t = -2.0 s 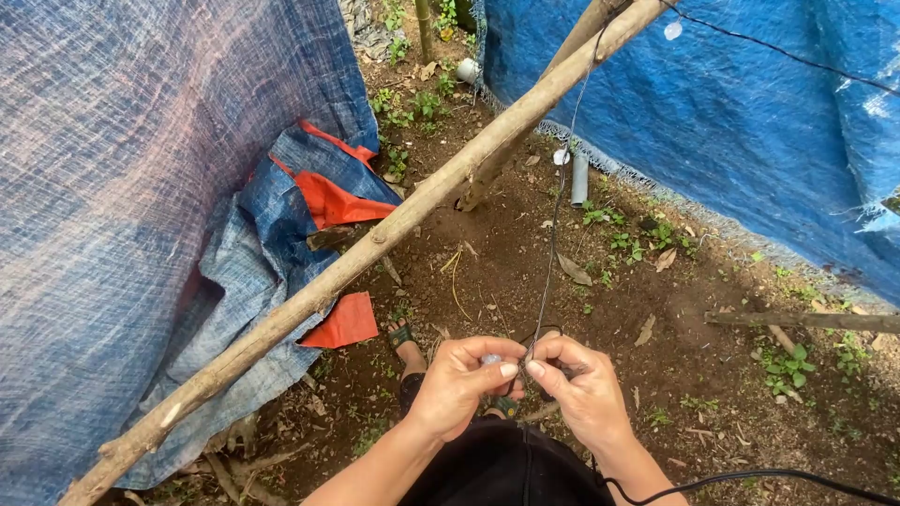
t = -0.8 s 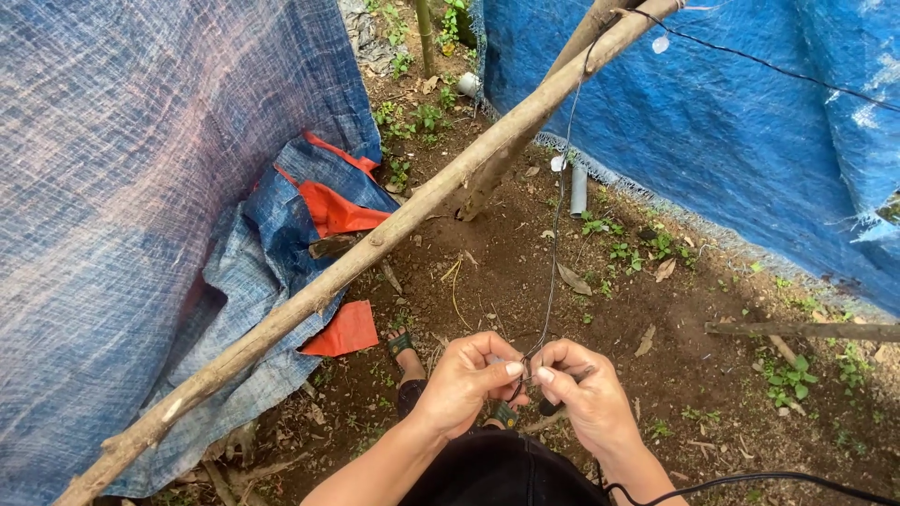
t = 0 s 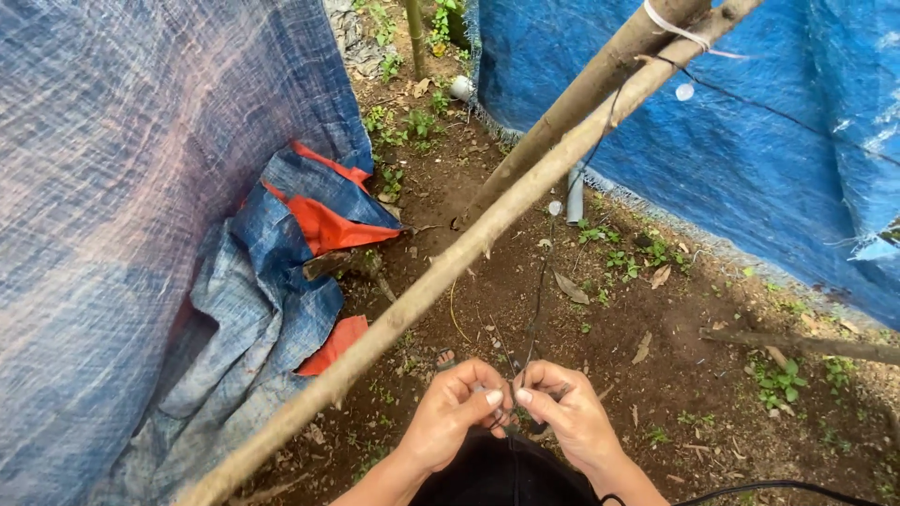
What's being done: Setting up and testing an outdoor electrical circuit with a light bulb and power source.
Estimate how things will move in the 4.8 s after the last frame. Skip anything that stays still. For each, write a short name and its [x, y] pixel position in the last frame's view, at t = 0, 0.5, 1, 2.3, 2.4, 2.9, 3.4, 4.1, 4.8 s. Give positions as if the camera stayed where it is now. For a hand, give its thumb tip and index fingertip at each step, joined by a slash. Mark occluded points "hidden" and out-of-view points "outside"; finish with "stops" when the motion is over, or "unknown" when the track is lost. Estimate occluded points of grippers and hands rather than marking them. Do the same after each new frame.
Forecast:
black wire string lights with white bulbs: [527, 363] [518, 347] [548, 336] [548, 324] [546, 323] [561, 307] [587, 286] [618, 254] [617, 223]
small black-handled cutting tool: hidden hidden hidden [557, 374] [555, 371] [566, 347] [597, 327] [621, 328] [632, 298]
left hand: [503, 392]/[502, 397] [491, 376]/[491, 380] [523, 370]/[523, 372] [518, 358]/[516, 370] [516, 360]/[512, 372] [497, 364]/[493, 377] [463, 364]/[459, 374] [646, 139]/[610, 138] [618, 32]/[609, 17]
right hand: [513, 391]/[522, 403] [503, 358]/[504, 368] [530, 349]/[529, 359] [541, 332]/[543, 336] [539, 331]/[541, 336] [560, 303]/[561, 316] [594, 279]/[585, 284] [611, 277]/[604, 288] [619, 245]/[613, 254]

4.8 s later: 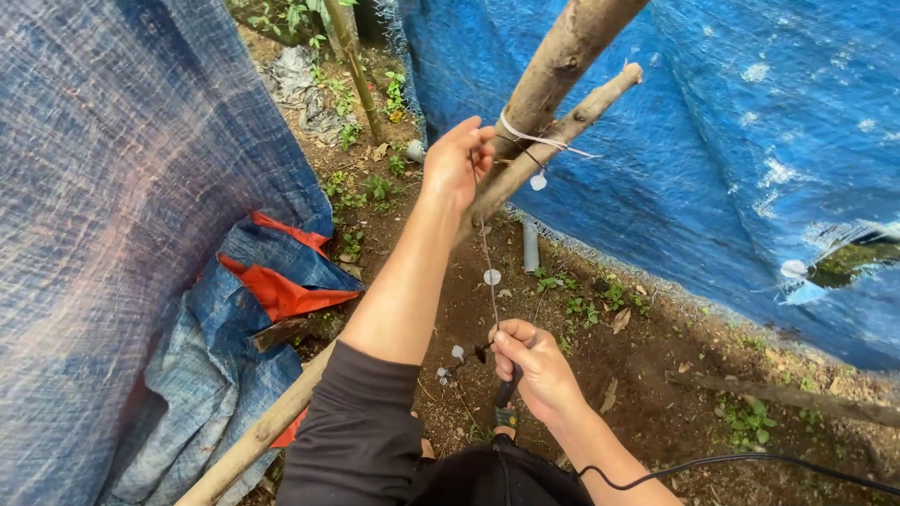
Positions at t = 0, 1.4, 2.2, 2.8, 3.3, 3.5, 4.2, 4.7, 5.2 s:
black wire string lights with white bulbs: [495, 309] [556, 396] [555, 398] [582, 396] [589, 368] [593, 367] [602, 380] [620, 383] [620, 373]
small black-handled cutting tool: [508, 387] [566, 405] [557, 421] hidden hidden hidden [609, 409] [625, 405] [637, 400]
left hand: [479, 137]/[477, 121] [540, 402]/[539, 410] [539, 398]/[537, 407] [560, 393]/[559, 402] [562, 372]/[565, 384] [556, 363]/[562, 374] [588, 390]/[583, 395] [577, 401]/[575, 400] [534, 389]/[534, 384]
right hand: [493, 334]/[489, 342] [572, 384]/[567, 395] [547, 403]/[546, 401] [563, 402]/[562, 405] [582, 396]/[585, 403] [590, 389]/[594, 398] [604, 379]/[594, 379] [641, 379]/[625, 362] [650, 372]/[637, 364]

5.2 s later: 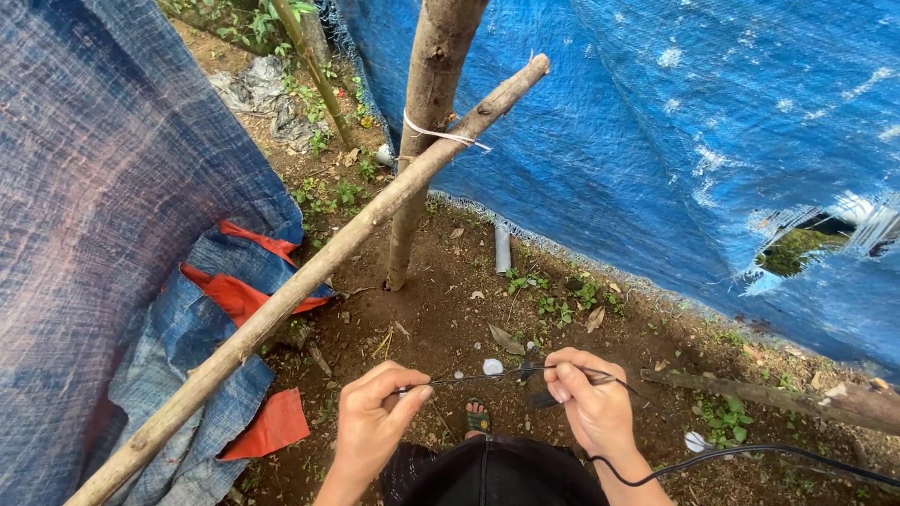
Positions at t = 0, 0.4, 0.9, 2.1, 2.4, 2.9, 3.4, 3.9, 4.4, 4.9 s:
black wire string lights with white bulbs: [523, 370] [529, 373] [528, 387] [536, 388] [539, 400] [534, 412] [535, 464] outside outside outside
left hand: [429, 388]/[430, 383] [428, 392]/[426, 392] [466, 401]/[470, 377] [522, 396]/[520, 404] [525, 406]/[527, 418] [502, 391]/[500, 406] [508, 443]/[527, 441] outside outside outside
right hand: [558, 368]/[548, 360] [565, 364]/[554, 366] [543, 374]/[538, 388] [535, 402]/[536, 408] [530, 405]/[526, 411] [523, 424]/[526, 432] [442, 473]/[443, 479] outside/[422, 505] outside outside

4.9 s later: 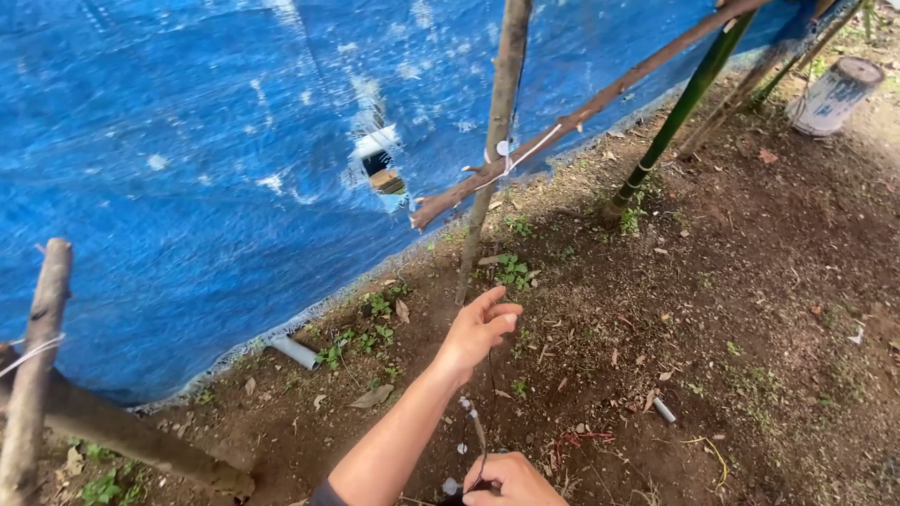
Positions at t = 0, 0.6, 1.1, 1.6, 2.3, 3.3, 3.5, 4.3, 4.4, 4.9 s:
black wire string lights with white bulbs: [492, 358] [524, 306] [535, 265] [518, 238] [522, 230] [523, 235] [521, 236] [519, 234] [521, 234] [529, 231]
left hand: [511, 318]/[502, 287] [523, 270]/[515, 244] outside outside outside outside outside outside outside outside
right hand: [464, 493]/[464, 493] [531, 421]/[530, 426] [575, 386]/[574, 388] [587, 352]/[586, 353] [575, 331]/[575, 337] [587, 346]/[585, 350] stops

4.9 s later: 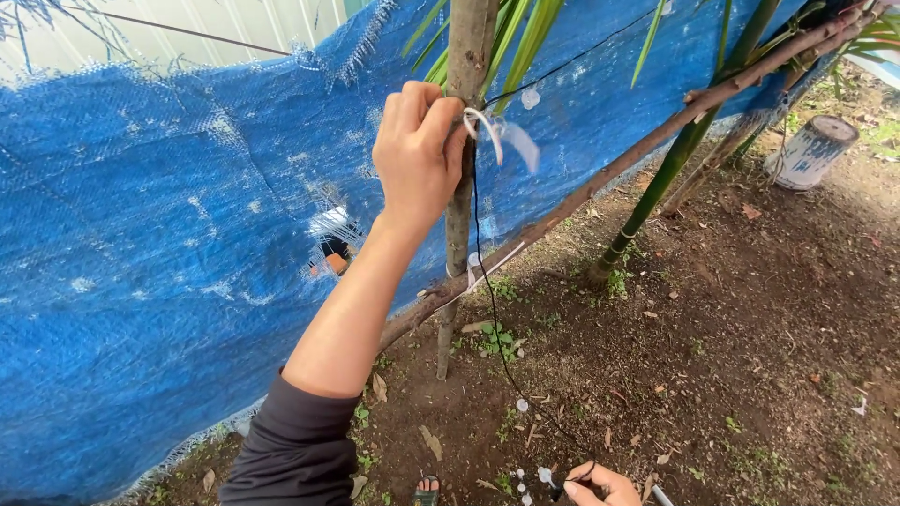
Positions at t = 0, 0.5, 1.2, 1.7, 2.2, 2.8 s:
black wire string lights with white bulbs: [499, 340] [500, 342] [507, 348] [529, 363] [535, 352] [541, 350]
white tie string: [485, 129] [452, 113] [380, 181] [415, 267] [420, 307] [451, 309]
small black-handled cutting tool: hidden hidden hidden [576, 465] [597, 482] [590, 484]
left hand: [459, 110]/[453, 114] [415, 113]/[424, 118] [282, 205]/[280, 204] [402, 258]/[414, 268] [420, 310]/[423, 297] [442, 325]/[459, 297]
right hand: [566, 482]/[563, 486] [575, 487]/[572, 491] [588, 483]/[585, 491] [584, 470]/[583, 476] [598, 486]/[594, 492] [593, 490]/[595, 501]

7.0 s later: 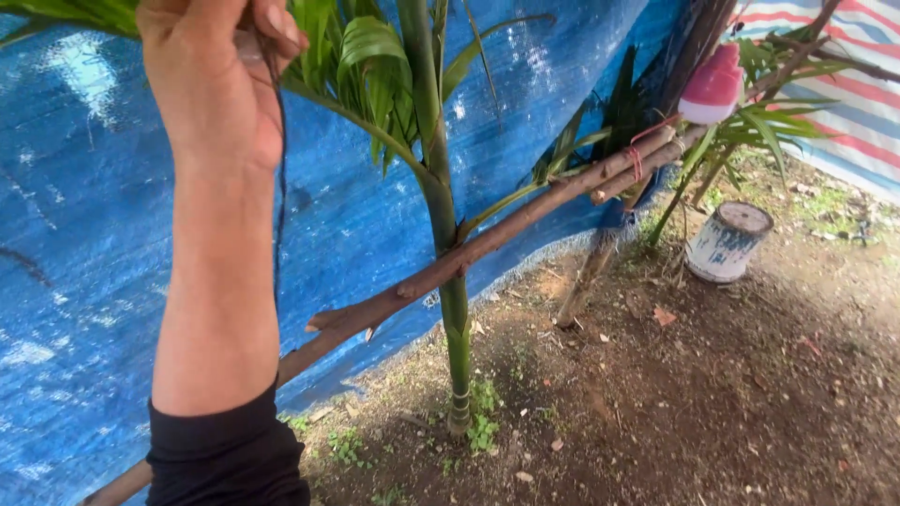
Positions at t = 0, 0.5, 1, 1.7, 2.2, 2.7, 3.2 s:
black wire string lights with white bulbs: [281, 183] [516, 190] [455, 133] [349, 170] [514, 284] [533, 364] [588, 366]
left hand: outside/[256, 12] outside outside [390, 181]/[404, 182] [520, 283]/[521, 300] [530, 351]/[541, 362] [589, 370]/[593, 372]

